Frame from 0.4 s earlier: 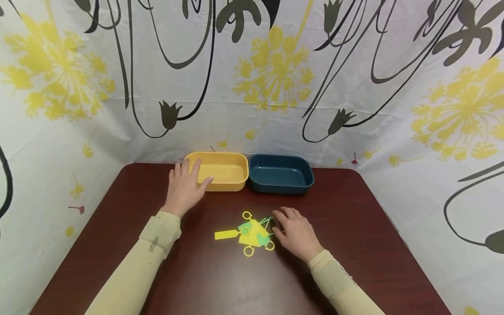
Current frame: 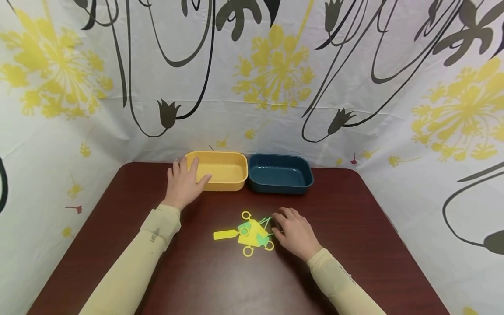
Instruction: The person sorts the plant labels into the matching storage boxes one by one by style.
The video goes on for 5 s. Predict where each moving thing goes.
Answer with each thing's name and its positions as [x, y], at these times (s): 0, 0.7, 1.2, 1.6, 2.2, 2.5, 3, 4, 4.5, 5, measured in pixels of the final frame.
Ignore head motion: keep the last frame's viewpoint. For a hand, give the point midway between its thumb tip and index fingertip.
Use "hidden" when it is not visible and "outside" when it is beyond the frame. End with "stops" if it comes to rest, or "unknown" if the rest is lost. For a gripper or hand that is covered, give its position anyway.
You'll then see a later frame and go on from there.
green T-shaped plant label: [262, 239] [262, 239] [262, 239] [263, 238] [263, 236] [263, 234] [266, 224] [266, 216] [269, 208] [275, 199]
right hand: [277, 222] [277, 228] [278, 232] [278, 233] [279, 233] [282, 235] [283, 230] [284, 225] [287, 216] [292, 207]

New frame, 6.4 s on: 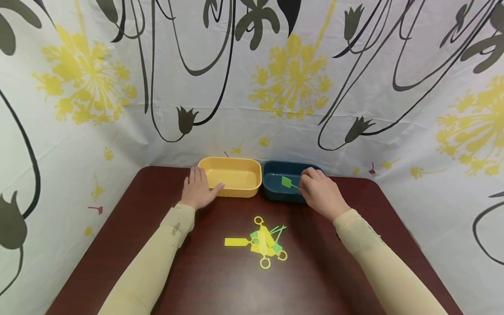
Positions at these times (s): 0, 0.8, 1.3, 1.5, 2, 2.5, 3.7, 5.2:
right hand: [306, 190] [303, 185] [302, 185] [303, 185] [301, 185] [301, 186] [299, 188] [296, 180]

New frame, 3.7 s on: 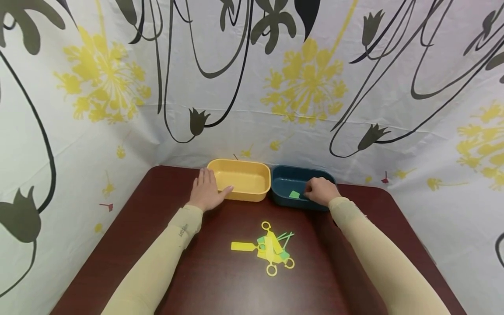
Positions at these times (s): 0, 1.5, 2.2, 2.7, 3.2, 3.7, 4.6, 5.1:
right hand: [309, 194] [306, 185] [303, 186] [299, 191] [294, 198] [293, 206] [295, 222] [297, 229]

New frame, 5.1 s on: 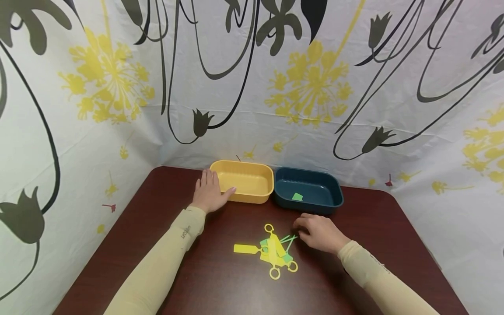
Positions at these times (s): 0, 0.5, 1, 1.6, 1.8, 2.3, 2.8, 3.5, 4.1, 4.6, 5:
green T-shaped plant label: [287, 256] [287, 256] [288, 257] [287, 250] [288, 250] [289, 243] [290, 233] [290, 226] [290, 216] [291, 207] [293, 202]
right hand: [300, 232] [302, 238] [303, 242] [309, 244] [311, 244] [313, 240] [314, 234] [315, 227] [316, 219] [318, 209] [320, 204]

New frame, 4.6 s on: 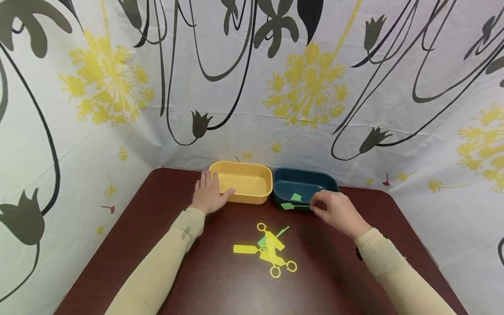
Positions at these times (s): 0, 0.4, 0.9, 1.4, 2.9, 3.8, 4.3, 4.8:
green T-shaped plant label: [290, 207] [292, 201] [294, 195] [294, 191] [290, 195] stops
right hand: [316, 209] [318, 204] [319, 199] [318, 196] [312, 198] stops

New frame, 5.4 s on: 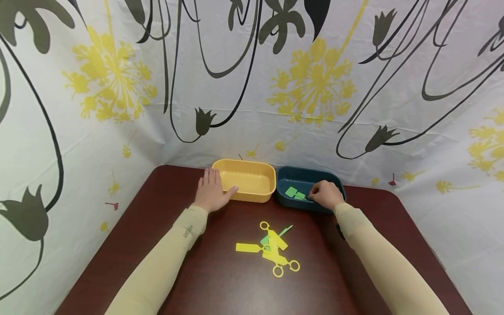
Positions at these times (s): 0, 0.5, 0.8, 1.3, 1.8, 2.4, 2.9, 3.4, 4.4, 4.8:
right hand: [315, 197] [313, 192] [313, 190] [308, 189] [308, 192] [307, 198] [307, 207] [308, 217] [299, 229] [297, 229]

